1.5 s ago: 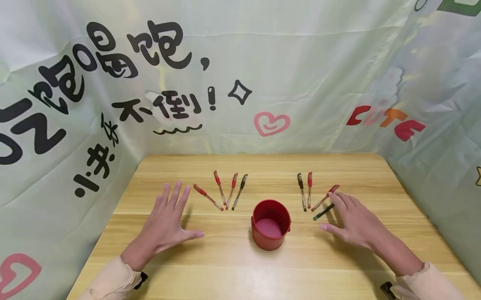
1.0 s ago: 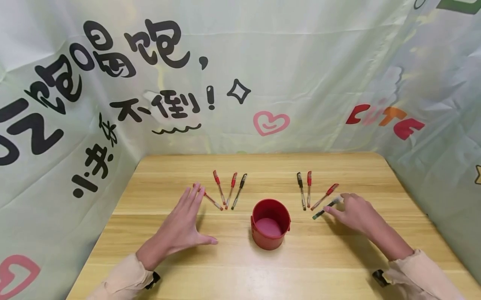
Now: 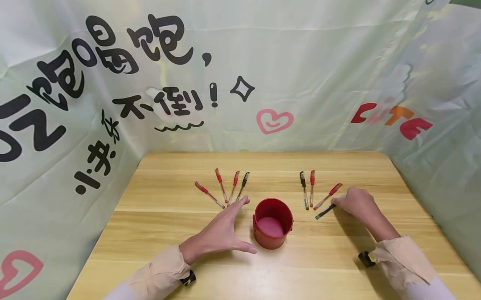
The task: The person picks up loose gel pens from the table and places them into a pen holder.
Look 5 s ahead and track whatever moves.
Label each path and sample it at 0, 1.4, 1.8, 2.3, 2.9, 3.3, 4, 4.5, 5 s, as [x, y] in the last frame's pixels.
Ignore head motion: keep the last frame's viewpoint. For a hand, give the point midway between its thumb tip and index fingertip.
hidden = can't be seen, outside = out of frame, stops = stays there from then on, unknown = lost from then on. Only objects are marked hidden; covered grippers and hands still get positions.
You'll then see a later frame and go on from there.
dark green pen with clear cap: [330, 208] [347, 213] [347, 213] [347, 204] [335, 196] [328, 193] [305, 186] [286, 189] [272, 200]
left hand: [257, 222] [278, 221] stops
right hand: [345, 206] [350, 208] [350, 207] [350, 195] [339, 186] [332, 182] [309, 179] [289, 184] [275, 195]

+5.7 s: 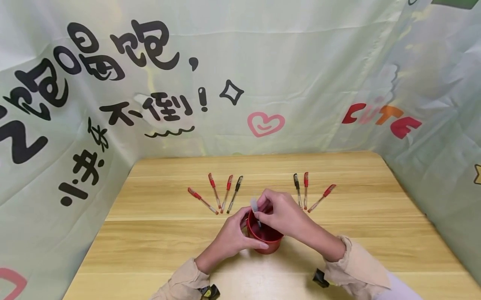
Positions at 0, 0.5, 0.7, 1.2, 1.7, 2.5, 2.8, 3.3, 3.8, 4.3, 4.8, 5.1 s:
red gel pen: [322, 198] [322, 198] [322, 198] [322, 198] [322, 198] [322, 198] [322, 198] [323, 198] [323, 198] [330, 202] [334, 202] [335, 202]
right hand: [261, 213] [259, 221] [258, 221] [259, 219] [267, 209] [306, 183] [319, 178] [332, 191] stops

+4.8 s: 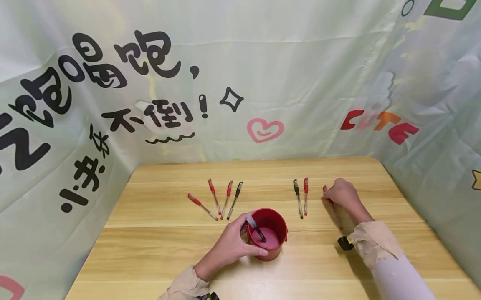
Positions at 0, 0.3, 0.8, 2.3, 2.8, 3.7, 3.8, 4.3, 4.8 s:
red gel pen: [333, 208] [334, 208] [332, 206] [310, 195] [304, 192] [291, 190] [289, 190] [282, 189] [273, 195]
right hand: [335, 198] [333, 200] [330, 197] [308, 182] [301, 180] [292, 180] [291, 180] [286, 182] [277, 190]

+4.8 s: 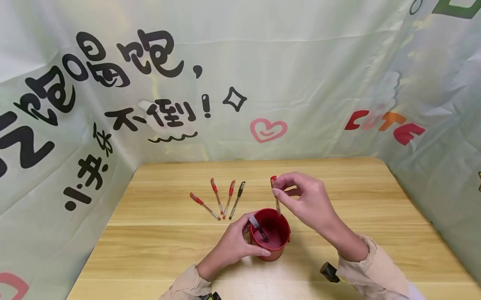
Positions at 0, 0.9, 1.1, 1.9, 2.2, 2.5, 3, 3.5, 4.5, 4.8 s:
red gel pen: [277, 197] [264, 214] [263, 216] [259, 222] [259, 224] [258, 224] [258, 224] [264, 235] stops
right hand: [280, 192] [264, 208] [262, 210] [260, 217] [258, 220] [259, 223] [259, 223] [263, 218] [283, 190] [291, 185]

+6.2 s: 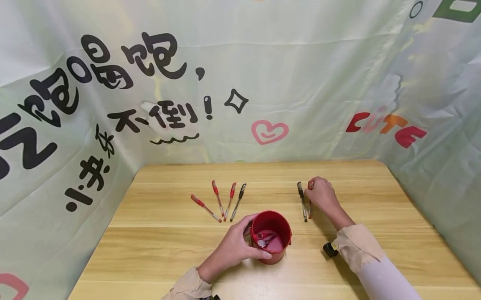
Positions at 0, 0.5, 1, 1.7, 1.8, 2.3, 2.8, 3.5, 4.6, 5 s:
red gel pen: [310, 199] [313, 200] [316, 200] [321, 200] [321, 199] [318, 195] [311, 193] [300, 190] [276, 199] [269, 208]
right hand: [315, 191] [317, 192] [318, 193] [318, 192] [319, 192] [313, 185] [305, 181] [294, 179] [278, 197] [271, 205]

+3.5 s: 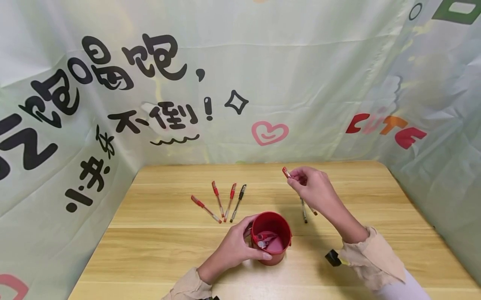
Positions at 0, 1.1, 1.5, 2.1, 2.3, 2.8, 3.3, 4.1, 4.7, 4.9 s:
red gel pen: [300, 191] [276, 200] [269, 209] [265, 215] [265, 216] [262, 223] [261, 228] stops
right hand: [294, 180] [278, 198] [271, 206] [265, 214] [264, 217] [262, 222] [262, 229] [264, 230] [267, 220] [271, 209]

